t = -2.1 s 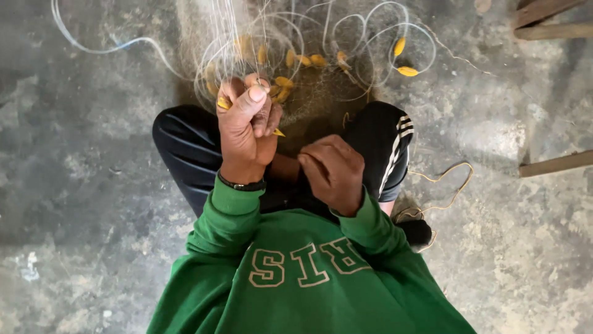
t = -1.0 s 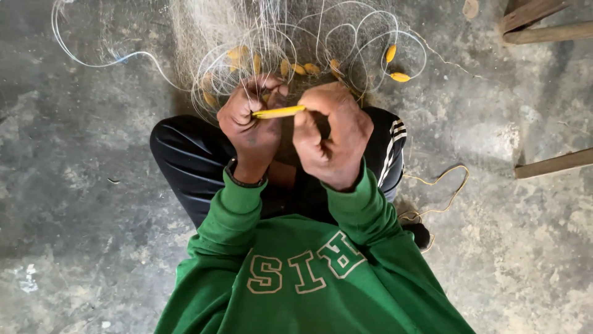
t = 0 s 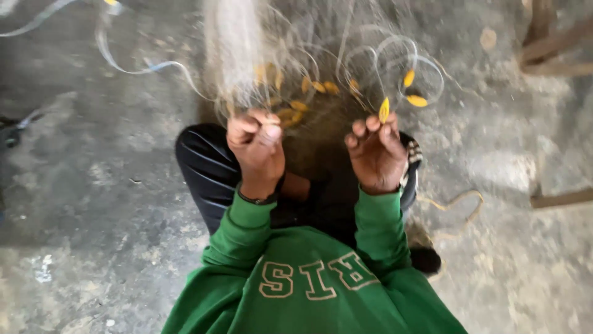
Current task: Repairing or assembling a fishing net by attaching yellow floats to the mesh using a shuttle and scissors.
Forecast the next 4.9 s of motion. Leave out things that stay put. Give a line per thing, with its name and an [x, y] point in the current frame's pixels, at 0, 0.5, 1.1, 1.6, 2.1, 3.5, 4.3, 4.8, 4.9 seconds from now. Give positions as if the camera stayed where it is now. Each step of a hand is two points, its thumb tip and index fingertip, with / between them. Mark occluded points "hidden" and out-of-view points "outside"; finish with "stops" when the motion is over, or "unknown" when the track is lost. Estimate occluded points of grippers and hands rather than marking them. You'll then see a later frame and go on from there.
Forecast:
yellow netting shuttle: [384, 113] [361, 121] [346, 117] [375, 120] [361, 113] [341, 122] [327, 126] [352, 133] [372, 131]
translucent nylon fishing net: [250, 58] [254, 51] [279, 53] [279, 51] [277, 51] [277, 52] [273, 53] [270, 55] [270, 56]
left hand: [276, 125]/[252, 134] [286, 135]/[264, 143] [318, 131]/[296, 140] [324, 127]/[305, 133] [325, 139]/[304, 143] [322, 129]/[301, 138] [319, 126]/[295, 139] [317, 123]/[289, 137] [318, 123]/[289, 137]
right hand: [385, 131]/[386, 118] [332, 131]/[318, 112] [326, 115]/[315, 113] [349, 114]/[342, 116] [339, 109]/[330, 104] [338, 120]/[341, 123] [326, 126]/[328, 126] [345, 136]/[344, 130] [366, 137]/[354, 129]

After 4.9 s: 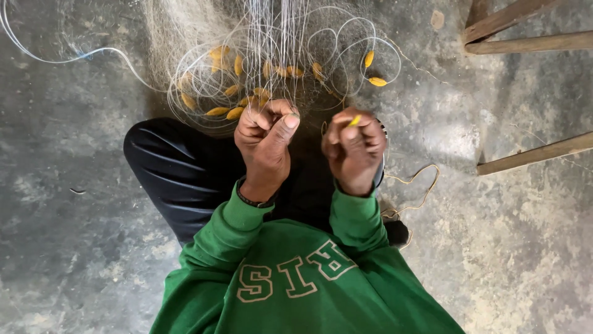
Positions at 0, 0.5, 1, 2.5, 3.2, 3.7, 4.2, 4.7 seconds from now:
yellow netting shuttle: [354, 122] [374, 123] [389, 118] [297, 117] [314, 116] [324, 143] [411, 176] [331, 150]
left hand: [297, 117]/[268, 134] [296, 118]/[265, 133] [294, 117]/[263, 131] [295, 128]/[267, 146] [280, 117]/[253, 129] [293, 122]/[266, 131] [284, 124]/[253, 131] [289, 126]/[255, 140]
right hand: [349, 129]/[334, 121] [375, 127]/[356, 122] [389, 123]/[370, 120] [293, 121]/[291, 103] [320, 111]/[315, 104] [317, 142]/[311, 128] [403, 176]/[396, 171] [332, 155]/[317, 139]

